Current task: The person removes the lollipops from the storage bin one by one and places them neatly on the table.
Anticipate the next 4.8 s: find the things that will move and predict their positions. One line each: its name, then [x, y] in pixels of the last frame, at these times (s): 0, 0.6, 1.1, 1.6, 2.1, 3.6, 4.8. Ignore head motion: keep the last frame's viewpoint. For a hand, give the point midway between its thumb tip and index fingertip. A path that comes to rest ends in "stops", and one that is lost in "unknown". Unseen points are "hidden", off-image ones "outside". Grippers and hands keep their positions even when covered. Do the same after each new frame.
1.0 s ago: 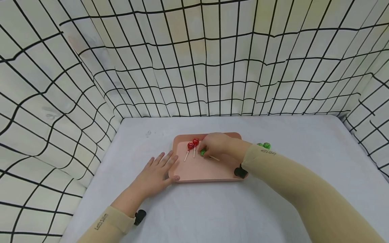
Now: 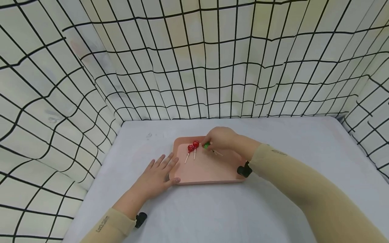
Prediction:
green lollipop: [208, 146] [224, 134] [255, 135] [277, 141] [277, 146] [273, 149] [273, 149]
right hand: [197, 147] [212, 135] [243, 133] [264, 139] [265, 144] [264, 142] [229, 138]

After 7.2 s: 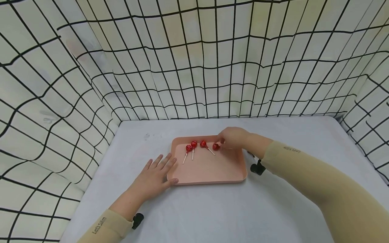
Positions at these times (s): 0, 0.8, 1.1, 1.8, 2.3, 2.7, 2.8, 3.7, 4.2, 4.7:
red lollipop: [218, 146] [216, 147] [216, 147] [216, 148] [219, 145] [226, 138] [230, 136] [273, 139] [282, 143] [281, 148]
right hand: [210, 145] [207, 147] [207, 148] [207, 150] [210, 145] [216, 137] [221, 135] [262, 138] [272, 141] [271, 146]

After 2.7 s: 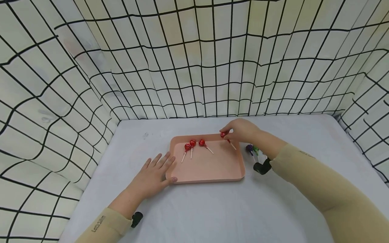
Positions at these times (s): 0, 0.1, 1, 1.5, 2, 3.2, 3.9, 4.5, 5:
red lollipop: [224, 136] [228, 134] [271, 137] [280, 141] [279, 146] stops
right hand: [215, 136] [219, 133] [261, 136] [270, 140] [269, 144] [262, 138] [232, 137] [206, 139] [199, 142]

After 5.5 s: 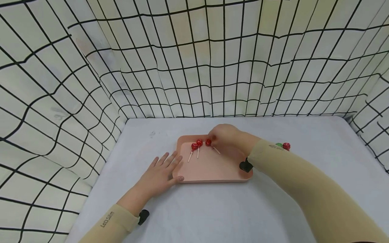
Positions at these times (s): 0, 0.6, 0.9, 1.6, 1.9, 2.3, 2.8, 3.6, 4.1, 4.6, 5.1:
red lollipop: [210, 144] [211, 144] [212, 148] [214, 148] [214, 148] [214, 148] [215, 145] [227, 139] [247, 137] [277, 139] [298, 141]
right hand: [202, 144] [201, 143] [203, 148] [202, 145] [202, 148] [204, 150] [205, 147] [216, 137] [236, 136] [266, 137] [285, 140]

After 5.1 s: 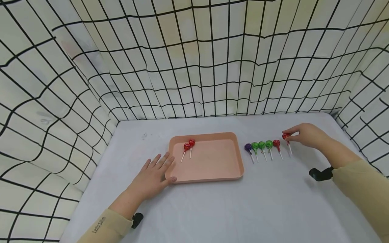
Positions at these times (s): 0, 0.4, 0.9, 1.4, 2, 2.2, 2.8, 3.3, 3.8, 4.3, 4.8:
right hand: [275, 137] [275, 141] [271, 142] [271, 138] [258, 134] [251, 133] [221, 134] [199, 137] [190, 142] [186, 143] [186, 144]

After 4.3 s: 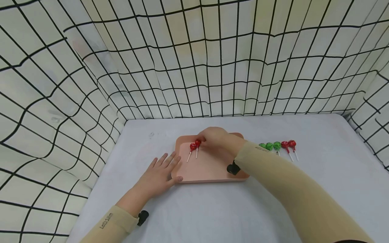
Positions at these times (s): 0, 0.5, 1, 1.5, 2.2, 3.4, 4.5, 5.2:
red lollipop: [198, 144] [199, 145] [203, 149] [202, 149] [204, 150] [213, 144] [248, 133] [288, 138]
right hand: [192, 142] [192, 144] [195, 148] [194, 148] [194, 150] [203, 142] [238, 131] [276, 136]

